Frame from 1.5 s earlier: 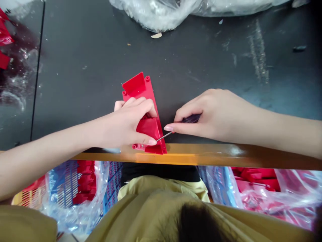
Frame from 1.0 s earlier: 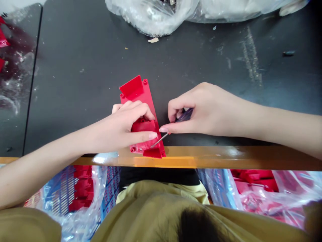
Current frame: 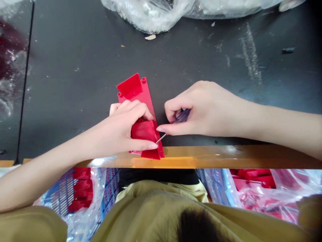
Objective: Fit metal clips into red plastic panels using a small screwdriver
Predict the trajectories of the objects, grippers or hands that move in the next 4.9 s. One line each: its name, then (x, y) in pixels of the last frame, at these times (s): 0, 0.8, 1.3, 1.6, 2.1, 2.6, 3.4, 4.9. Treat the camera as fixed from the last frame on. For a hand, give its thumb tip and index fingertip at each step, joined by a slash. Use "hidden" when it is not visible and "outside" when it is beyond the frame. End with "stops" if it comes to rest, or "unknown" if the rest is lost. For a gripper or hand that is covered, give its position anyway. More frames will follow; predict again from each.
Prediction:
small flathead screwdriver: (173, 126) (178, 130) (176, 134) (177, 134) (178, 134) (176, 136) hidden (181, 142)
left hand: (158, 145)/(148, 127) (157, 146)/(148, 126) (154, 140)/(147, 126) (155, 143)/(148, 128) (156, 149)/(149, 126) (150, 139)/(147, 126) (152, 141)/(149, 128) (154, 144)/(150, 125)
right hand: (160, 126)/(177, 124) (165, 139)/(174, 139) (167, 141)/(173, 143) (166, 139)/(175, 143) (166, 137)/(172, 141) (167, 138)/(170, 143) unknown

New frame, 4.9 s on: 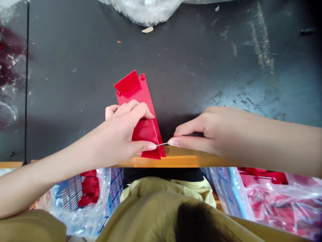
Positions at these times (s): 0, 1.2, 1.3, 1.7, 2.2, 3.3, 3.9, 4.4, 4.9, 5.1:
small flathead screwdriver: (183, 141) (190, 140) (188, 140) (187, 138) (188, 140) (182, 130) (171, 140) stops
left hand: (155, 144)/(150, 124) (145, 139)/(151, 123) (144, 139)/(150, 123) (145, 139)/(150, 127) (152, 141)/(150, 127) (133, 130)/(140, 113) (140, 152)/(140, 124) (141, 148)/(140, 125) stops
right hand: (169, 139)/(181, 150) (183, 146)/(179, 145) (180, 146)/(177, 146) (177, 145)/(179, 147) (174, 147)/(181, 150) (172, 136)/(182, 142) (161, 151)/(166, 147) (161, 149)/(167, 147) (161, 148)/(167, 147) (159, 148)/(170, 149)

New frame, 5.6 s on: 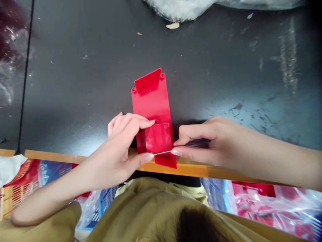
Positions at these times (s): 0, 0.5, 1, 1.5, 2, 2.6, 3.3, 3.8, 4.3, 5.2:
small flathead screwdriver: (184, 147) (183, 146) (184, 146) (183, 147) (188, 143) (182, 149) (184, 149) (182, 149) (199, 133) (177, 215)
left hand: (151, 151)/(154, 129) (145, 147)/(154, 128) (152, 152)/(156, 127) (152, 147)/(153, 129) (141, 139)/(148, 119) (143, 164)/(147, 157) (140, 158)/(150, 160) (136, 161)/(150, 168) (130, 186)/(128, 185) (148, 216)/(147, 220)
right hand: (172, 152)/(183, 155) (173, 155)/(182, 156) (171, 151)/(184, 154) (171, 150)/(187, 157) (175, 147)/(192, 152) (169, 155)/(184, 157) (168, 152)/(187, 159) (166, 156)/(185, 159) (192, 141)/(196, 143) (156, 233)/(172, 225)

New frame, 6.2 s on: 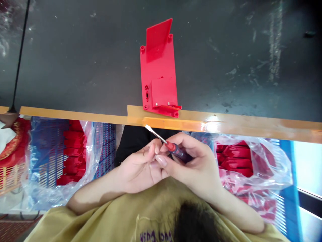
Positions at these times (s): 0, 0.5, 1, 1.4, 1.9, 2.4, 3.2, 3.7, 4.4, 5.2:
small flathead screwdriver: (171, 146) (170, 145) (170, 147) (167, 146) (167, 146) (196, 134) (199, 127) (248, 56) (188, 100) (188, 97)
left hand: (157, 145)/(156, 154) (154, 142)/(155, 149) (152, 144)/(152, 149) (151, 141)/(151, 148) (153, 143)/(150, 149) (134, 135)/(137, 147) (150, 143)/(143, 156) (114, 98)/(121, 98) (149, 98)/(149, 69) (155, 98)/(156, 73)
right hand: (153, 162)/(163, 153) (155, 155)/(159, 152) (155, 151)/(160, 153) (153, 151)/(156, 153) (152, 150)/(156, 150) (176, 141)/(172, 142) (176, 139)/(181, 140) (247, 53)/(236, 66) (179, 105)/(181, 109) (178, 98)/(180, 106)

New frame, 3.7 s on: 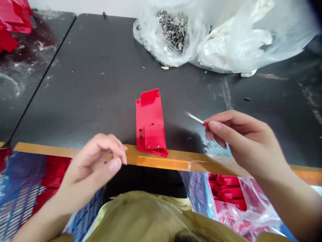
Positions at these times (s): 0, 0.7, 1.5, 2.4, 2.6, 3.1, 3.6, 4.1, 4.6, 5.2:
red plastic panel: (150, 124) (150, 124) (152, 120) (154, 120) (154, 121) (157, 120) stops
small flathead screwdriver: (208, 125) (173, 145) (173, 144) (174, 141) (173, 141) (171, 140) (171, 140) (170, 140) (173, 140) (181, 138)
left hand: (116, 157)/(122, 158) (143, 141)/(143, 118) (148, 141)/(148, 120) (154, 148)/(152, 125) (155, 147)/(151, 125) (155, 145)/(154, 123) (157, 145)/(151, 126) (152, 143)/(154, 124) (155, 141)/(151, 124) (157, 146)/(157, 124)
right hand: (206, 124)/(203, 128) (167, 149)/(169, 151) (166, 145)/(168, 150) (165, 143)/(173, 145) (165, 142)/(175, 146) (164, 141)/(178, 144) (164, 141)/(179, 145) (164, 140)/(180, 143) (166, 138)/(181, 145) (173, 140)/(186, 142)

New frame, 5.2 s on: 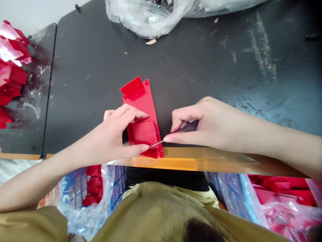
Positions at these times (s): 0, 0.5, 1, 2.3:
left hand: (147, 146)/(147, 120) (148, 146)/(146, 127) (154, 149)/(146, 126) (150, 137)/(147, 128)

